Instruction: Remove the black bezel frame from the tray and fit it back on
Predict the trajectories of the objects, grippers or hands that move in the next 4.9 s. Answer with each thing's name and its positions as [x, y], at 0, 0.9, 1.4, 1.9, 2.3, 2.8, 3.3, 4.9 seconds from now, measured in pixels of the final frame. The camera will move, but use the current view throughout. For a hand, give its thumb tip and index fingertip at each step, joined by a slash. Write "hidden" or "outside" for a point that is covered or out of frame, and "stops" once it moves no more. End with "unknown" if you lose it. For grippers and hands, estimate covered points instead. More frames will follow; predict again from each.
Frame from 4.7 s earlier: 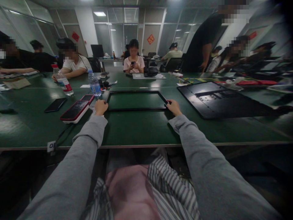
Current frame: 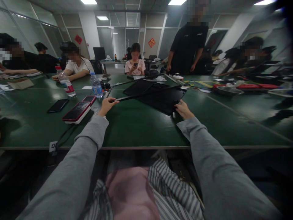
black rectangular bezel frame: [143, 87] [144, 93] [143, 97] [139, 98] [139, 98] [139, 97] [138, 98] [139, 100]
black plastic tray panel: [155, 95] [140, 98] [140, 98] [140, 98] [140, 98] [140, 98] [140, 98] [138, 101]
left hand: [118, 102]/[116, 100] [122, 107]/[120, 104] [123, 105]/[118, 100] [109, 102]/[106, 99] [108, 102]/[107, 102] [110, 102]/[108, 102] [119, 102]/[116, 96] [104, 100]/[104, 103]
right hand: [173, 105]/[175, 98] [173, 100]/[175, 96] [171, 102]/[175, 99] [169, 104]/[170, 100] [170, 104]/[170, 100] [170, 104]/[171, 100] [165, 101]/[169, 95] unknown

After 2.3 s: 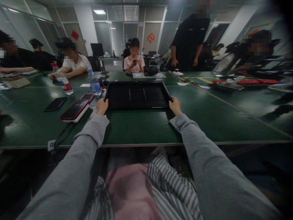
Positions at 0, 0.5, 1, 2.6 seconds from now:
left hand: [107, 100]/[106, 99] [108, 100]/[106, 100] [117, 99]/[115, 94] [102, 98]/[103, 100]

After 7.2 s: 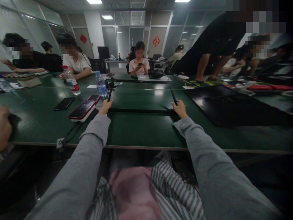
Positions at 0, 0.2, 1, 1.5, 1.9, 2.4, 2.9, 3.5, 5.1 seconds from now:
black rectangular bezel frame: [141, 97] [141, 97] [141, 100] [141, 101] [143, 95] [147, 83] [146, 87] [142, 102] [143, 98]
left hand: [114, 100]/[113, 102] [112, 101]/[112, 102] [112, 103]/[111, 105] [112, 103]/[112, 105] [112, 99]/[112, 100] [113, 94]/[109, 92] [111, 96]/[109, 95] [114, 103]/[112, 104] [122, 105]/[120, 104]
right hand: [172, 103]/[175, 101] [174, 103]/[175, 101] [173, 105]/[173, 102] [173, 105]/[172, 101] [176, 102]/[178, 97] [184, 97]/[188, 93] [181, 98]/[183, 95] [174, 106]/[175, 106] unknown

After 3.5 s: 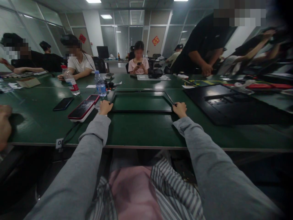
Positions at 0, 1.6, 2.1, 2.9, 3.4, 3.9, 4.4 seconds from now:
black rectangular bezel frame: [141, 101] [143, 98] [141, 87] [146, 91] [146, 94] stops
black plastic tray panel: [227, 104] hidden hidden [144, 97] stops
left hand: [114, 103]/[112, 103] [121, 105]/[119, 104] [121, 99]/[118, 99] [122, 100]/[120, 98] [122, 106]/[120, 103] [122, 105]/[118, 99] [115, 103]/[114, 99]

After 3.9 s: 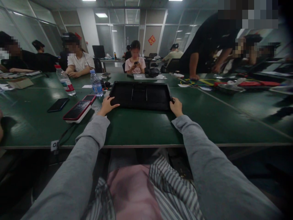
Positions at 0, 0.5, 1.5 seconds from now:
left hand: [119, 105]/[114, 99] [112, 103]/[111, 99] [111, 101]/[109, 103]

